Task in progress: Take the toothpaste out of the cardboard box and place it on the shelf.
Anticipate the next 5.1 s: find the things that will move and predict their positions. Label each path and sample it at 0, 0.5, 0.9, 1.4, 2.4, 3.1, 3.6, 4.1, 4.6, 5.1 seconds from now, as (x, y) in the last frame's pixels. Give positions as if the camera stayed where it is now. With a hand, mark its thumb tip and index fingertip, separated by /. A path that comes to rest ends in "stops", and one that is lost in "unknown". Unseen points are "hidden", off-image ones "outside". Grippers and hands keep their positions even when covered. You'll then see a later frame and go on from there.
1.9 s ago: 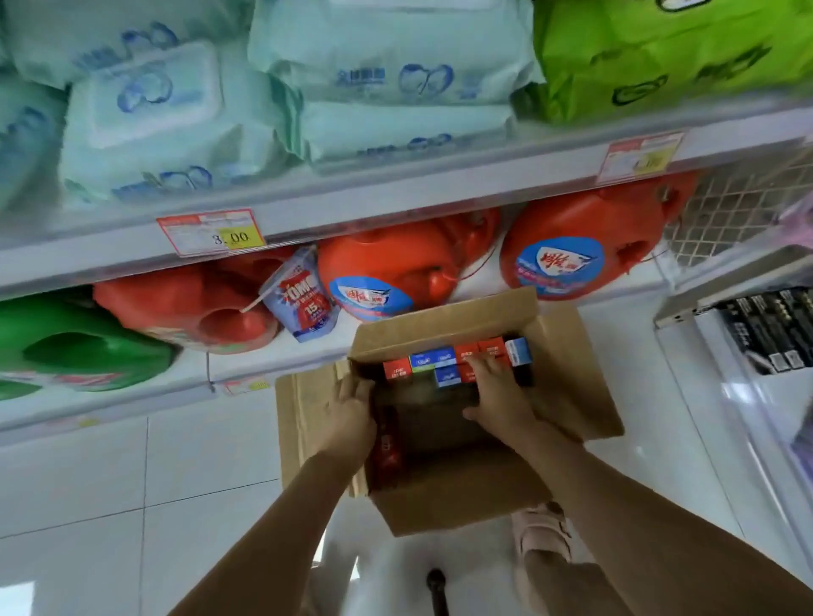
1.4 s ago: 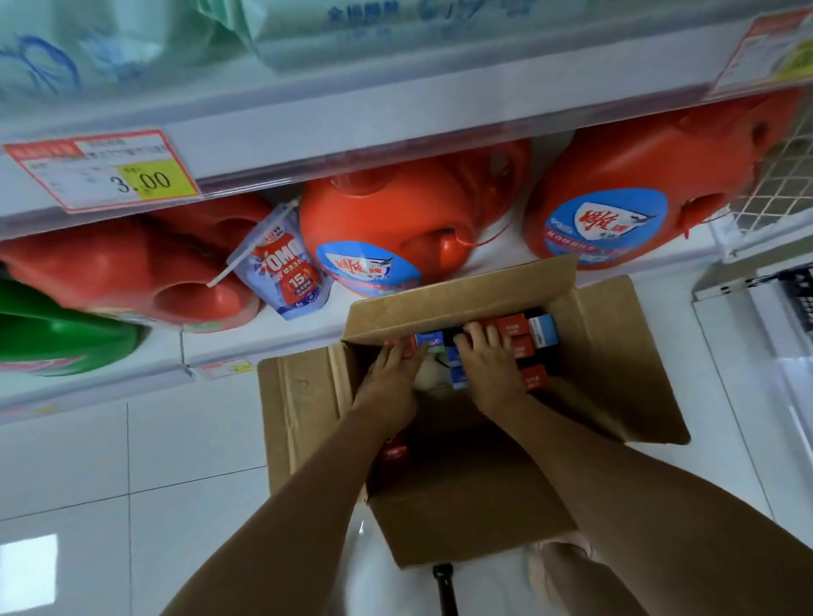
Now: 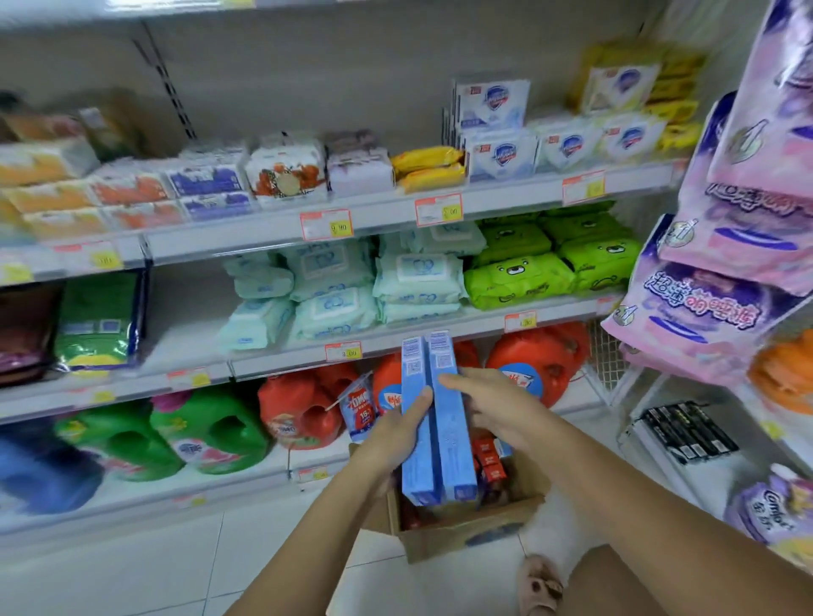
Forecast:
blue Crest toothpaste box: (415, 422) (415, 402) (401, 378) (368, 349) outside outside outside outside outside outside
blue Crest toothpaste box: (452, 417) (501, 383) (457, 358) (417, 333) outside outside outside outside outside outside
left hand: (437, 385)/(446, 410) (414, 398)/(423, 399) (406, 399)/(425, 369) (368, 354)/(390, 333) outside outside outside outside outside outside
right hand: (438, 378)/(429, 381) (473, 348)/(453, 347) (427, 323)/(420, 327) (396, 296)/(386, 301) outside outside outside outside outside outside

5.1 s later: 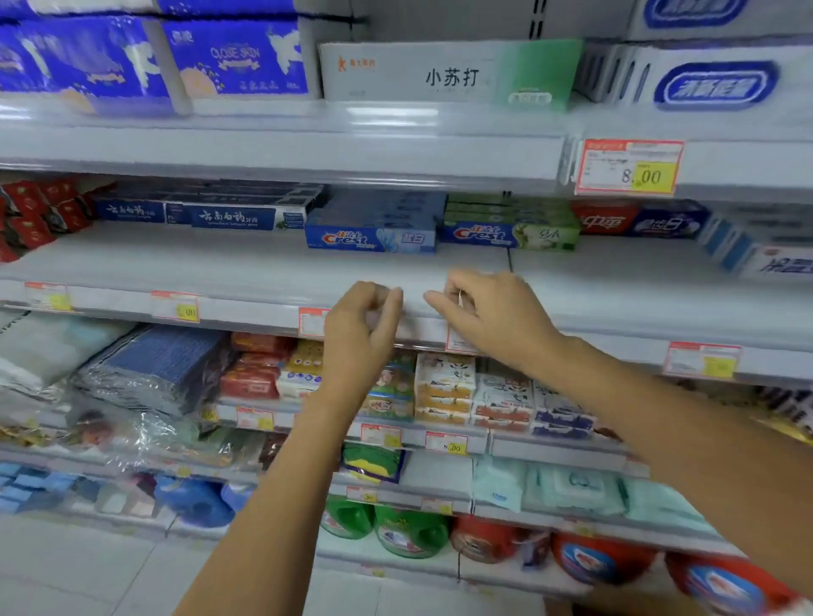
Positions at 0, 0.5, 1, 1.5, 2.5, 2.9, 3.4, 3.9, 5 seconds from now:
left hand: (396, 290)/(399, 307) (594, 546)/(587, 563) outside outside outside outside outside outside outside
right hand: (426, 292)/(451, 304) (648, 534)/(667, 540) outside outside outside outside outside outside outside

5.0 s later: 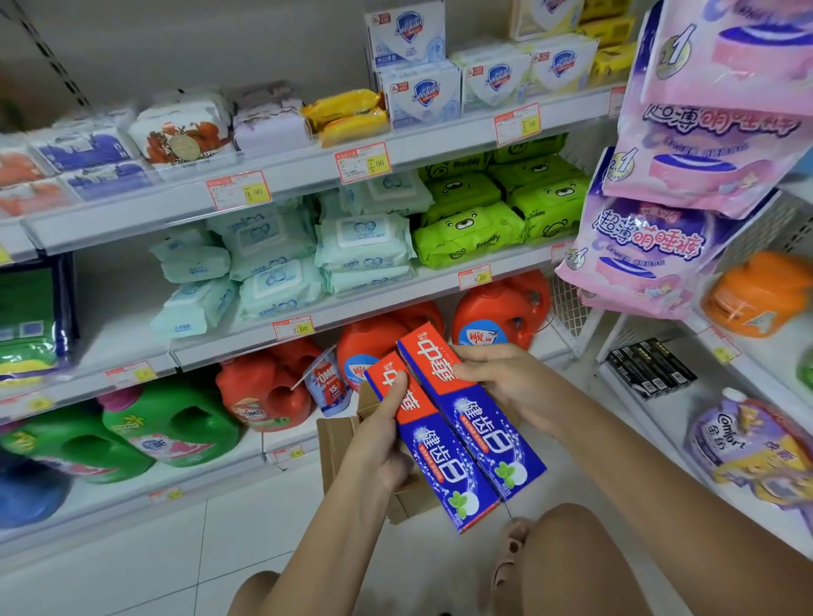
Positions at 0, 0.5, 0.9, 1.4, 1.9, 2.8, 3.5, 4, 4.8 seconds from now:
red and blue Zhonghua toothpaste box: (432, 442) (411, 376) (425, 217) outside hidden outside outside outside hidden
red and blue Zhonghua toothpaste box: (471, 410) (438, 347) (435, 218) outside outside outside outside outside hidden
left hand: (416, 377)/(426, 388) (383, 302)/(406, 320) (399, 160)/(434, 164) outside unknown
right hand: (448, 368)/(436, 357) (411, 303)/(401, 309) (402, 187)/(400, 138) outside unknown

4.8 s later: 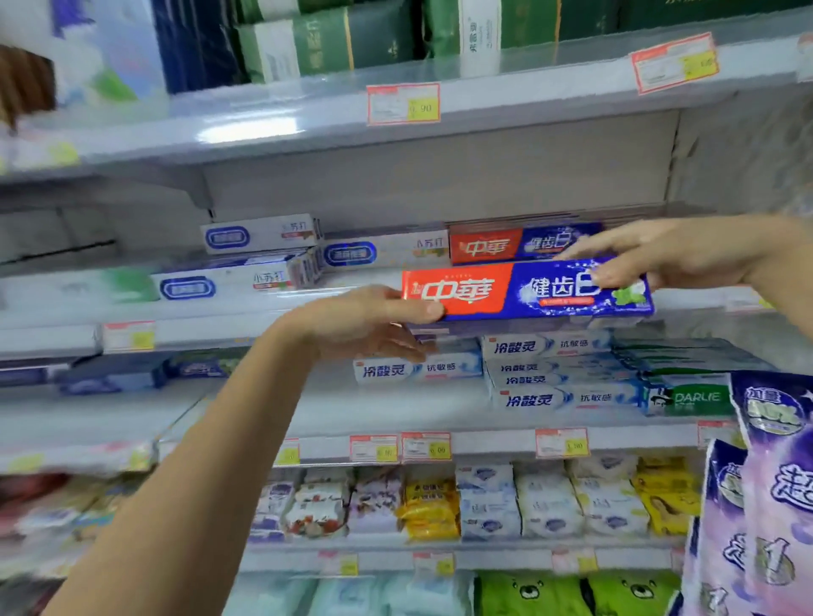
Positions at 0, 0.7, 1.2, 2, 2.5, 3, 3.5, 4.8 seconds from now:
red and blue Zhonghua toothpaste box: (527, 323) (527, 215) (531, 235) (521, 238) (464, 212) (279, 397) (261, 378) (288, 362)
red and blue Zhonghua toothpaste box: (526, 290) (529, 248) (534, 257) (521, 259) (475, 243) (296, 418) (270, 400) (299, 376)
left hand: (444, 321)/(445, 312) (484, 256)/(465, 235) (503, 267)/(482, 252) (489, 274)/(472, 259) (419, 242)/(411, 244) (243, 418)/(248, 423) (225, 400)/(220, 364) (255, 389)/(249, 349)
right hand: (623, 283)/(549, 270) (588, 241)/(582, 195) (579, 262)/(596, 249) (558, 265)/(581, 252) (535, 238)/(511, 211) (303, 427)/(329, 381) (273, 408)/(296, 364) (286, 375)/(279, 353)

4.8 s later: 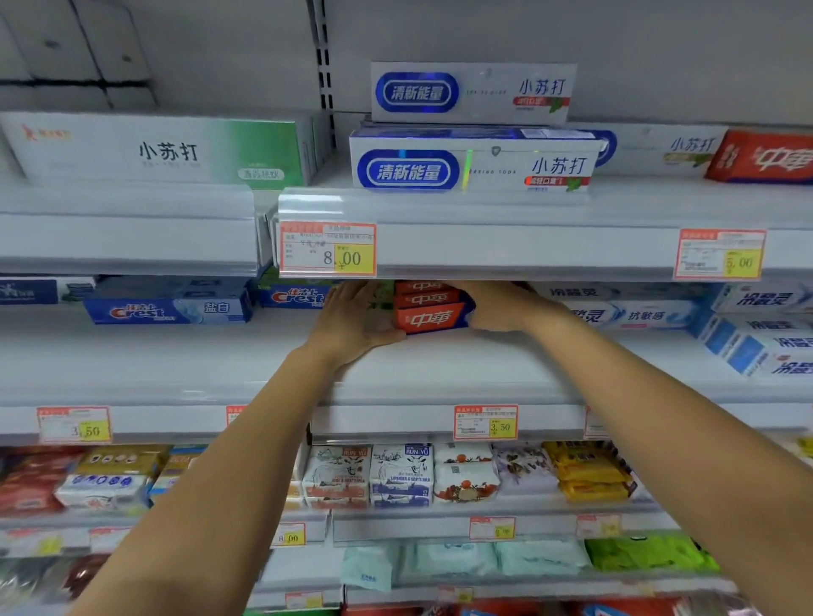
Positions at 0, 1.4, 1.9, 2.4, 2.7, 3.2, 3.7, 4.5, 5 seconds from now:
red and blue Zhonghua toothpaste box: (457, 298) (451, 273) (462, 287) stops
red and blue Zhonghua toothpaste box: (460, 316) (456, 292) (458, 300) stops
left hand: (405, 331)/(381, 275) (389, 330)/(378, 323) (541, 543)/(514, 591) outside outside outside outside outside outside
right hand: (455, 316)/(433, 284) (465, 291)/(442, 274) (563, 491)/(602, 517) outside outside outside outside outside outside

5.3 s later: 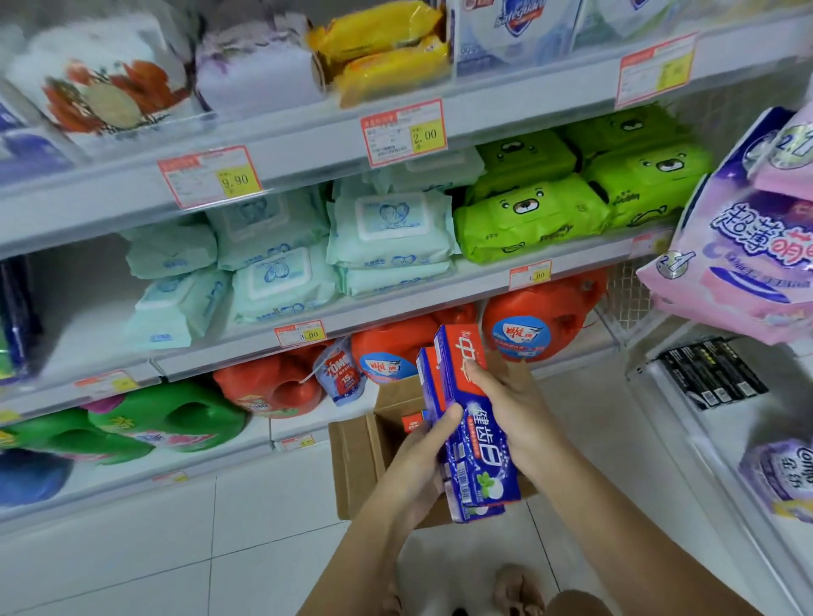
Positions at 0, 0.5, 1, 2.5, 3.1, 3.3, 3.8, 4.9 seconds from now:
red and blue Zhonghua toothpaste box: (445, 438) (440, 365) hidden outside outside outside outside hidden
red and blue Zhonghua toothpaste box: (478, 414) (472, 357) hidden outside outside outside outside outside
left hand: (470, 409)/(472, 418) (511, 354)/(494, 359) unknown
right hand: (460, 365)/(466, 375) (496, 396)/(473, 363) unknown

